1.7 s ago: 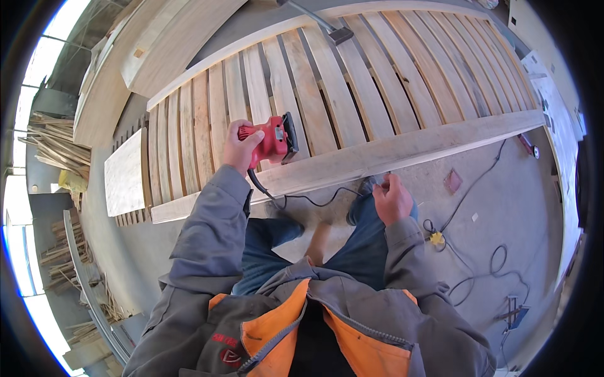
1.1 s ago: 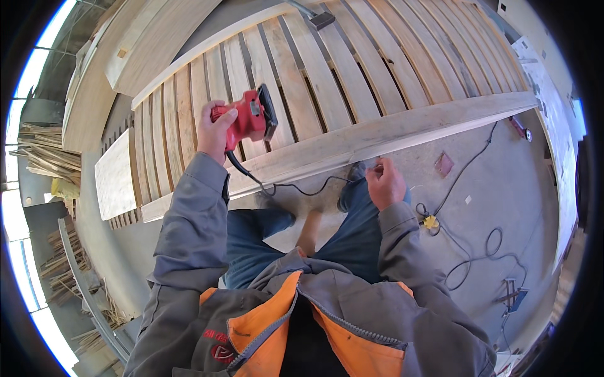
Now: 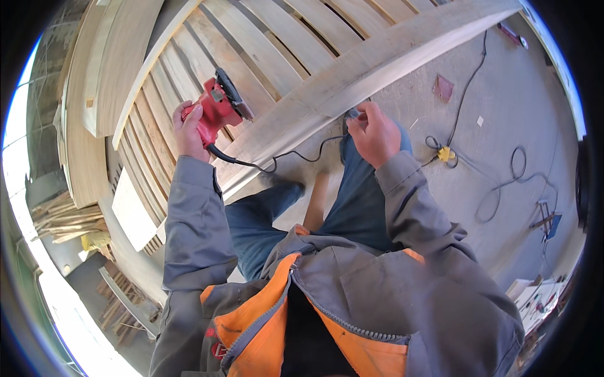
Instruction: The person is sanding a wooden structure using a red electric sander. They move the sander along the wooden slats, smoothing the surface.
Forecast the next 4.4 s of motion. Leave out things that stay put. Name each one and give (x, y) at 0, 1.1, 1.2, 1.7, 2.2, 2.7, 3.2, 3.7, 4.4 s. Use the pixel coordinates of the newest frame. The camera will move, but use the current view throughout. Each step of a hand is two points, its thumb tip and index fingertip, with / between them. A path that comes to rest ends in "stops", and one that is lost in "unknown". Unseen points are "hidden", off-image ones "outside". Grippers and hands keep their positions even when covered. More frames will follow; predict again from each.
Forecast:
red electric sander: (215, 107) (216, 103) (214, 104) (223, 96) (230, 92) (232, 92) (233, 93) (239, 85) (230, 94)
left hand: (197, 107)/(191, 102) (197, 99)/(188, 93) (194, 100)/(185, 94) (207, 92)/(193, 86) (218, 86)/(200, 78) (220, 86)/(202, 77) (220, 84)/(202, 77) (226, 75)/(207, 69) (218, 83)/(199, 79)

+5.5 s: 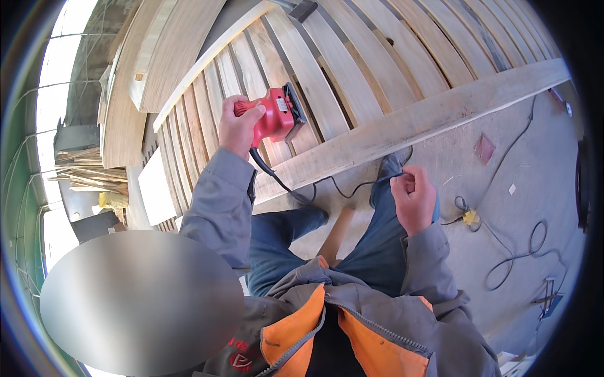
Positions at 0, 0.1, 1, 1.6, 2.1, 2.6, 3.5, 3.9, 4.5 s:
red electric sander: (274, 115) (272, 105) (246, 45) (239, 32) (241, 33) (254, 49) (265, 131) (232, 185) (200, 229)
left hand: (261, 106)/(249, 99) (258, 97)/(246, 91) (233, 33)/(225, 34) (228, 19)/(221, 21) (228, 20)/(223, 21) (242, 38)/(234, 39) (252, 136)/(232, 122) (248, 190)/(200, 171) (244, 259)/(191, 250)
right hand: (393, 180)/(404, 170) (394, 180)/(404, 170) (393, 185)/(401, 173) (390, 187)/(397, 172) (390, 183)/(396, 170) (392, 180)/(401, 169) (369, 194)/(385, 175) (239, 243)/(253, 186) (219, 275)/(230, 201)

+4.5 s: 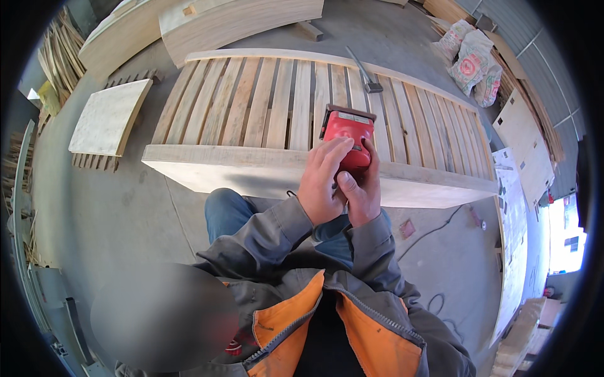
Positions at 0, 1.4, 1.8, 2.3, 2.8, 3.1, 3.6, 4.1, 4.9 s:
red electric sander: (347, 139) (354, 128) (357, 127) (358, 135) (348, 136) (342, 134) (337, 137) (334, 132) (332, 103)
left hand: (345, 178)/(350, 143) (319, 180)/(327, 160) (265, 139)/(259, 130) (268, 137)/(262, 130) (270, 136)/(264, 130) (269, 136)/(263, 130) (268, 137)/(261, 131) (265, 140)/(260, 132) (264, 143)/(259, 134)
right hand: (342, 174)/(364, 140) (363, 130)/(378, 124) (368, 120)/(369, 119) (368, 128)/(365, 127) (356, 127)/(362, 124) (348, 125)/(357, 121) (344, 127)/(354, 124) (340, 123)/(353, 119) (336, 95)/(347, 94)

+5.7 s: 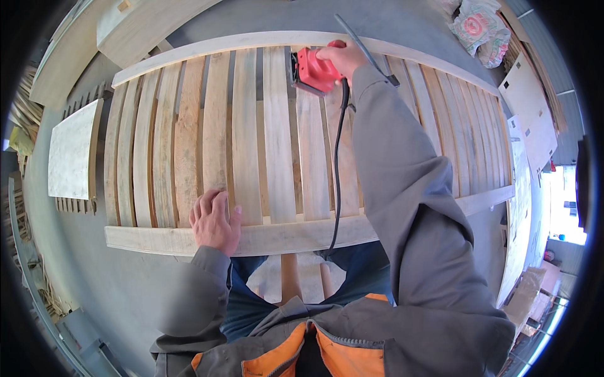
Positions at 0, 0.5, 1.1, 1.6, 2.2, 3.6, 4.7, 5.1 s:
red electric sander: (315, 70) (311, 53) (308, 52) (311, 79) (318, 120) (318, 47) (327, 118) (323, 161)
right hand: (319, 54)/(332, 50) (314, 36)/(321, 38) (311, 33)/(320, 37) (313, 64)/(329, 56) (324, 110)/(342, 93) (323, 31)/(325, 35) (336, 105)/(344, 96) (331, 155)/(344, 131)

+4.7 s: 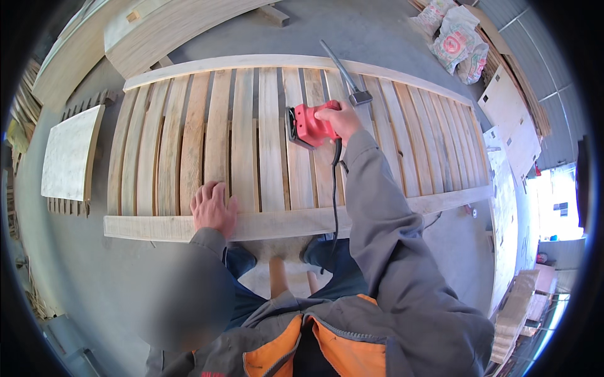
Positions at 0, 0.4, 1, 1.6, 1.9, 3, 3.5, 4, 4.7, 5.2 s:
red electric sander: (311, 125) (307, 158) (257, 164) (244, 116) (246, 89) (245, 143) (237, 153) (254, 141) (243, 144) (240, 166)
wooden stool: (277, 277) (277, 277) (277, 277) (277, 277) (277, 277) (277, 277) (275, 282) (267, 303) (216, 283) (208, 276)
left hand: (232, 200)/(222, 187) (228, 195)/(222, 182) (222, 191)/(209, 175) (224, 197)/(211, 180) (224, 202)/(212, 184) (246, 235)/(239, 221) (282, 306)/(283, 294) (275, 321)/(272, 302) (218, 293)/(221, 276) (223, 223)/(221, 190)
right hand: (318, 114)/(325, 108) (313, 152)/(325, 134) (251, 160)/(271, 130) (233, 104)/(254, 84) (235, 73)/(256, 58) (232, 132)/(253, 110) (226, 143)/(243, 120) (249, 132)/(265, 115) (233, 133)/(254, 118) (235, 157)/(255, 137)

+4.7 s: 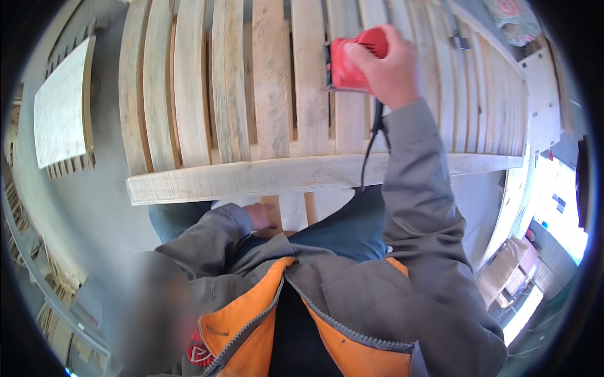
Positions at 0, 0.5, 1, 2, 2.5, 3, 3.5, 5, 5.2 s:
red electric sander: (355, 63) (340, 88) (357, 83) outside (341, 22) (362, 78) (357, 111) (329, 126) (329, 127)
left hand: (277, 228)/(274, 205) (368, 186)/(379, 145) (401, 83)/(402, 60) outside outside (398, 80)/(397, 60) (400, 122)/(400, 95) (370, 137)/(371, 103) (373, 137)/(375, 103)
right hand: (349, 47)/(370, 32) (339, 77)/(363, 55) (350, 55)/(360, 43) outside outside (345, 63)/(359, 40) (348, 86)/(359, 64) (323, 106)/(328, 76) (321, 105)/(328, 76)

